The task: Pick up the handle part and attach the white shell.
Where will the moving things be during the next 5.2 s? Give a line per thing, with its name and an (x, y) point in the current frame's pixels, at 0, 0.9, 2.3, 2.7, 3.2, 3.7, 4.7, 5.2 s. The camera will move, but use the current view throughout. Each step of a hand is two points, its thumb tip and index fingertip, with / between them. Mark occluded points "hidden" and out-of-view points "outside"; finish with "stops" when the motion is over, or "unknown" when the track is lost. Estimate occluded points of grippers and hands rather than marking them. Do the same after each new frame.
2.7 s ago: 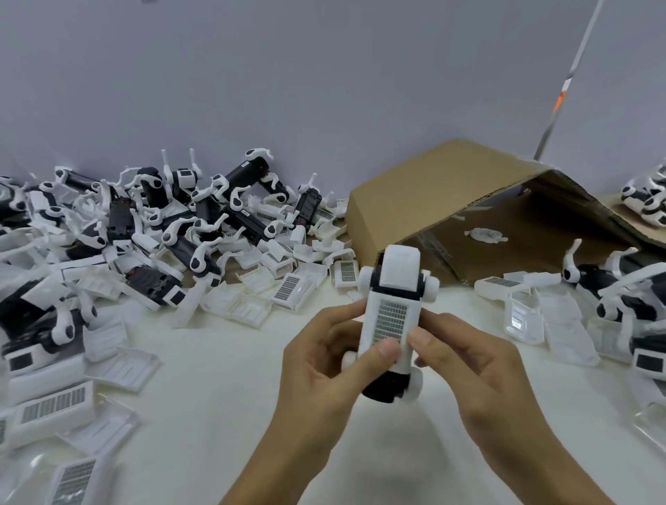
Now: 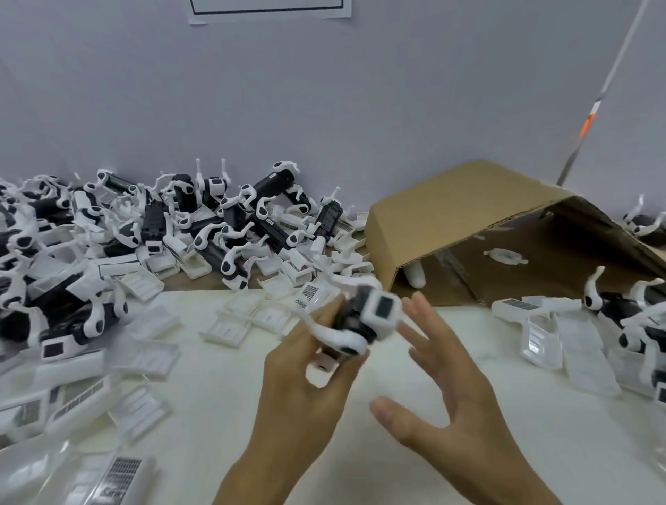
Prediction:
black and white toy robot dog body: (356, 318) (323, 315) (351, 339) (352, 339) (352, 341) (381, 346) (387, 349) (392, 348)
white shell with black grid: (122, 481) (122, 481) (122, 481) (122, 481) (122, 481) (122, 481) (122, 481) (186, 425)
translucent white plastic shell: (227, 330) (227, 330) (227, 330) (227, 330) (227, 330) (227, 330) (353, 379) (310, 380)
left hand: (366, 367)/(376, 328) (327, 316)/(339, 303) (335, 331)/(390, 324) (337, 332)/(390, 326) (333, 334)/(384, 323) (317, 321)/(341, 333) (349, 369)/(373, 346) (232, 354)/(231, 333)
right hand: (368, 420)/(411, 295) (440, 368)/(422, 312) (350, 424)/(357, 402) (354, 424)/(351, 374) (343, 435)/(373, 325) (381, 375)/(387, 323) (376, 364)/(421, 302) (388, 362)/(426, 303)

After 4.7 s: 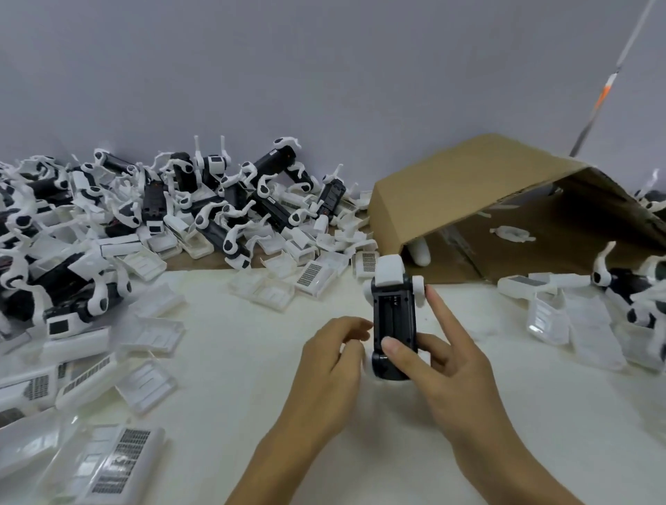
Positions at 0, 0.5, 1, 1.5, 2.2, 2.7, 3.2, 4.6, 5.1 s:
black and white toy robot dog body: (394, 323) (399, 321) (401, 321) (405, 311) (397, 314) (414, 303) (420, 296) (392, 310) (391, 321)
white shell with black grid: (125, 462) (189, 400) (237, 353) (397, 302) (389, 354) (413, 346) (424, 365) (377, 311) (396, 343)
translucent white plastic shell: (359, 354) (315, 355) (270, 357) (221, 358) stops
left hand: (355, 344)/(379, 322) (237, 330)/(235, 310) (250, 377)/(246, 340) (406, 322)/(387, 258) (374, 314)/(390, 308) (415, 359)/(413, 308) (403, 351)/(397, 316) (392, 329)/(354, 290) (447, 375)/(390, 329)
right hand: (383, 339)/(429, 277) (395, 336)/(433, 278) (400, 338)/(432, 275) (394, 326)/(427, 272) (392, 352)/(420, 285) (416, 336)/(437, 280) (418, 321)/(451, 263) (380, 345)/(390, 297) (414, 341)/(399, 322)

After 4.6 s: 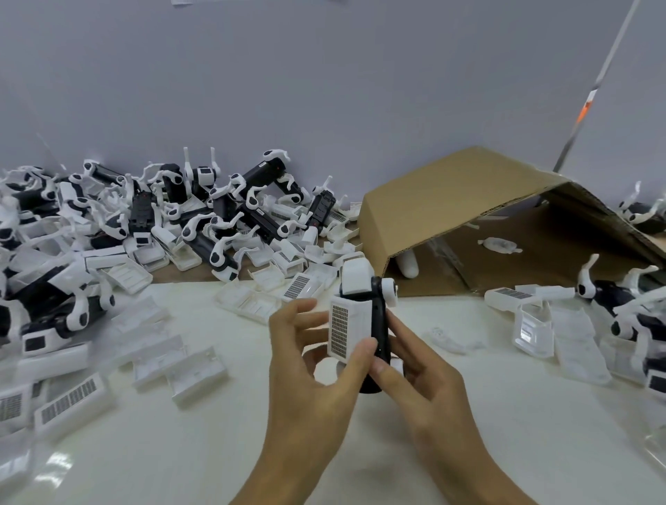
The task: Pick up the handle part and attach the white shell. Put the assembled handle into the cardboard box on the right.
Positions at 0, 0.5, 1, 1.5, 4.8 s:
black and white toy robot dog body: (373, 325) (371, 336) (383, 345) (379, 345) hidden
white shell with black grid: (350, 329) (371, 362) (383, 351) (384, 354) hidden
black and white toy robot dog body: (209, 252) (209, 252) (209, 252) (209, 252) (359, 303)
left hand: (373, 344)/(334, 305) (425, 392)/(370, 345) (380, 344)/(387, 325) (386, 354)/(384, 326) unknown
right hand: (361, 360)/(372, 311) (393, 357)/(380, 337) (409, 333)/(384, 325) (406, 339)/(380, 320) (349, 372)/(379, 303)

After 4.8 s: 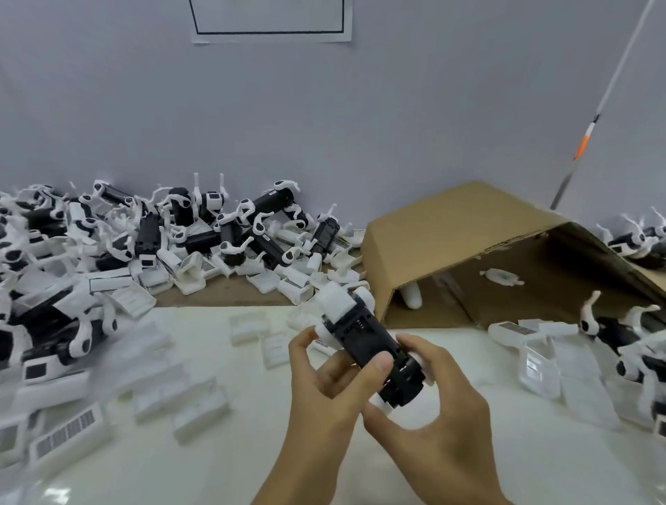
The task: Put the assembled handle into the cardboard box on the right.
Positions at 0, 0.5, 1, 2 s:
black and white toy robot dog body: (370, 347) (408, 367) (413, 374) (361, 378)
right hand: (355, 412)/(387, 341) (383, 394)/(412, 323) (369, 380)/(403, 325) (347, 405)/(348, 373)

